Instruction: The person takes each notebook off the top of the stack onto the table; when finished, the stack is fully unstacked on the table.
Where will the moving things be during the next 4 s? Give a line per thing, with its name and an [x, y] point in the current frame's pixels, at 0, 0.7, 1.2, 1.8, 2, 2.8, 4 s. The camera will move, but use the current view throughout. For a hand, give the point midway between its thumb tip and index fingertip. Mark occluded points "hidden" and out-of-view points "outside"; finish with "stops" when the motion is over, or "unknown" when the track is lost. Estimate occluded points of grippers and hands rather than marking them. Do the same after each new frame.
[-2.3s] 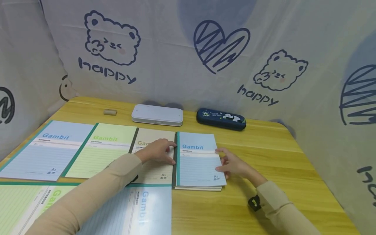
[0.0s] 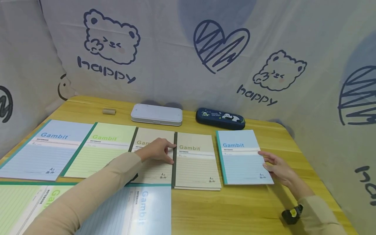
small blue Gambit notebook: [243, 157] [238, 161] [236, 162] stops
right hand: [255, 156] [250, 159] [249, 162] [247, 160] [245, 158] [230, 152] [211, 140]

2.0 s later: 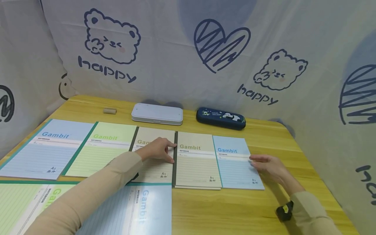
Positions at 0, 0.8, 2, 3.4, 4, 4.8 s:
right hand: [246, 157] [231, 152] [212, 140] [205, 139] stops

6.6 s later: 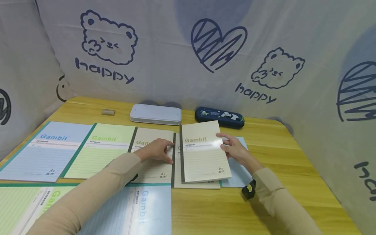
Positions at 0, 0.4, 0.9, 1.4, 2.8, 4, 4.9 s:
beige Gambit notebook: [204, 151] [214, 149] [231, 147] [244, 147] [276, 151] [277, 160] [273, 163]
right hand: [216, 138] [226, 137] [243, 136] [255, 137] [284, 139] [281, 148] [275, 161]

